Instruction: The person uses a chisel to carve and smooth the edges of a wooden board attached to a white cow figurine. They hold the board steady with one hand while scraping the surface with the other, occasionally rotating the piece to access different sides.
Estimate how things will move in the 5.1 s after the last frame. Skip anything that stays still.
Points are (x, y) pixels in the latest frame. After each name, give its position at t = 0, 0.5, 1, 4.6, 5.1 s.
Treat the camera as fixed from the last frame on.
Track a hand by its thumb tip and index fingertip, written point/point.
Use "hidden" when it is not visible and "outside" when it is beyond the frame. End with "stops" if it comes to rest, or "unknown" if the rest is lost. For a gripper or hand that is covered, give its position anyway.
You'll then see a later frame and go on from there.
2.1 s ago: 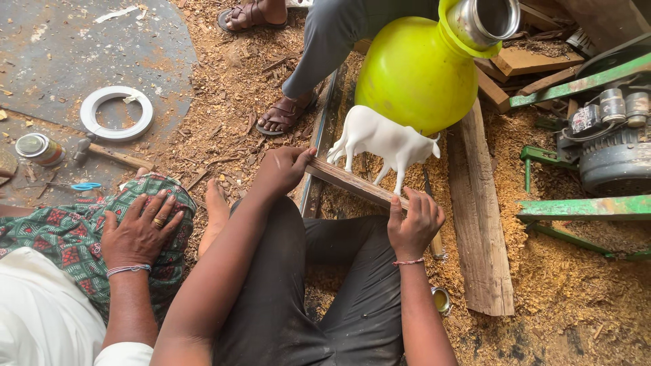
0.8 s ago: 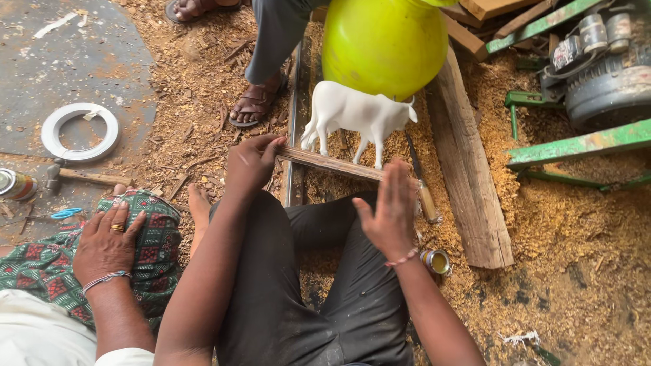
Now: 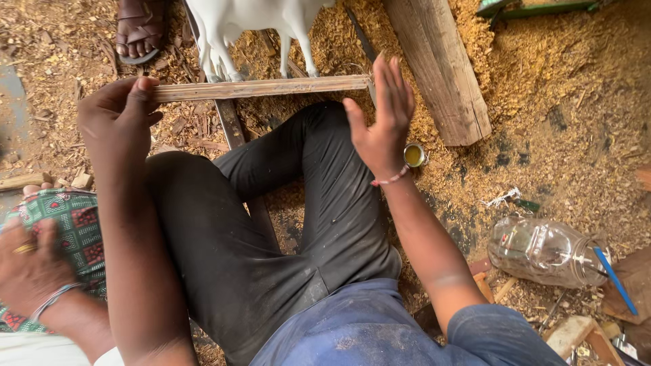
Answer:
wooden board with white cow figurine: (262, 83) (262, 84) (259, 84) hidden (227, 91)
right hand: (349, 102)/(376, 71) (296, 147)/(305, 118) (294, 162)/(296, 148) (233, 137)/(234, 96) (285, 131)/(303, 95)

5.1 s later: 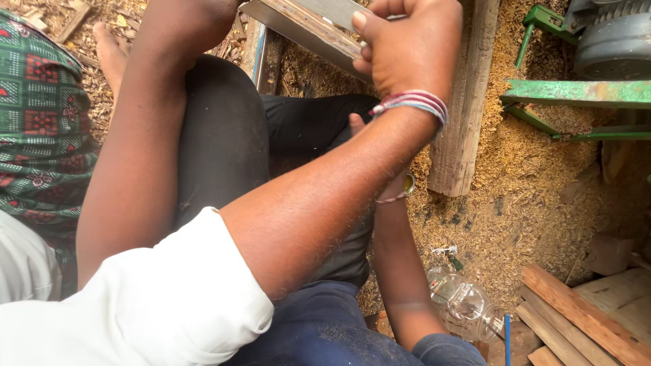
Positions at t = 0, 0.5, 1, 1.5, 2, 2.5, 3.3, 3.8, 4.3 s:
wooden board with white cow figurine: (310, 28) (343, 43) (358, 55) (359, 58) (361, 54) (375, 59) (371, 39) (346, 42) (342, 44)
left hand: (364, 40)/(367, 43) (425, 86)/(431, 86) (436, 109)/(442, 112) (438, 107)/(447, 114) (442, 105)/(445, 112) (433, 102)/(437, 108) (427, 105)/(434, 107) (422, 100)/(425, 105) (406, 103)/(424, 109)
right hand: (356, 101)/(388, 80) (384, 137)/(417, 127) (391, 139)/(413, 146) (402, 144)/(417, 136) (400, 142)/(407, 143) (400, 148)/(419, 140) (405, 136)/(423, 128) (426, 127)/(437, 120) (418, 127)/(429, 118)

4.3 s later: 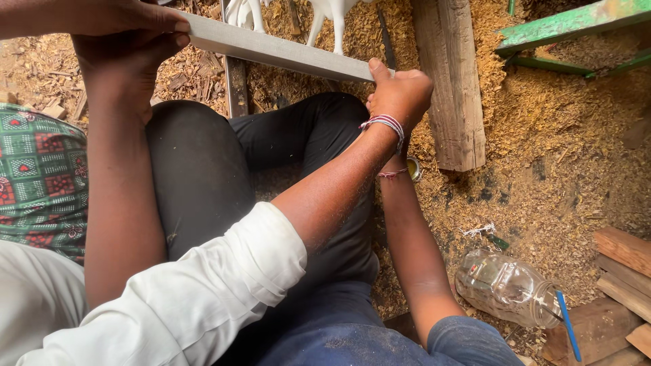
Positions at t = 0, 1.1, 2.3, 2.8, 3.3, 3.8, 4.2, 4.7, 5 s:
left hand: (366, 84)/(382, 84) (377, 79)/(392, 76) (371, 89)/(384, 88) (375, 88)/(385, 86) (374, 91)/(385, 88) (372, 95)/(384, 94) (364, 89)/(381, 78) (388, 101)/(404, 83) (404, 86)/(415, 68)
right hand: (378, 104)/(393, 92) (368, 106)/(385, 92) (364, 107)/(381, 97) (365, 105)/(383, 93) (364, 106)/(382, 91) (364, 104)/(378, 95) (376, 78)/(390, 86) (359, 100)/(400, 66) (364, 110)/(382, 88)

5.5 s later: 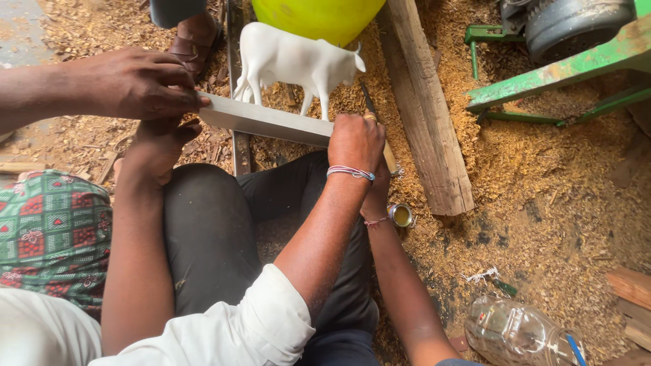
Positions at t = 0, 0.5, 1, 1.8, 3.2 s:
left hand: (378, 133)/(374, 137) (374, 138)/(369, 140) (205, 121)/(207, 101) (207, 126)/(202, 106) (190, 113)/(191, 82)
right hand: (353, 162)/(363, 142) (344, 164)/(361, 144) (343, 150)/(363, 119) (312, 119)/(343, 103) (355, 145)/(358, 134)

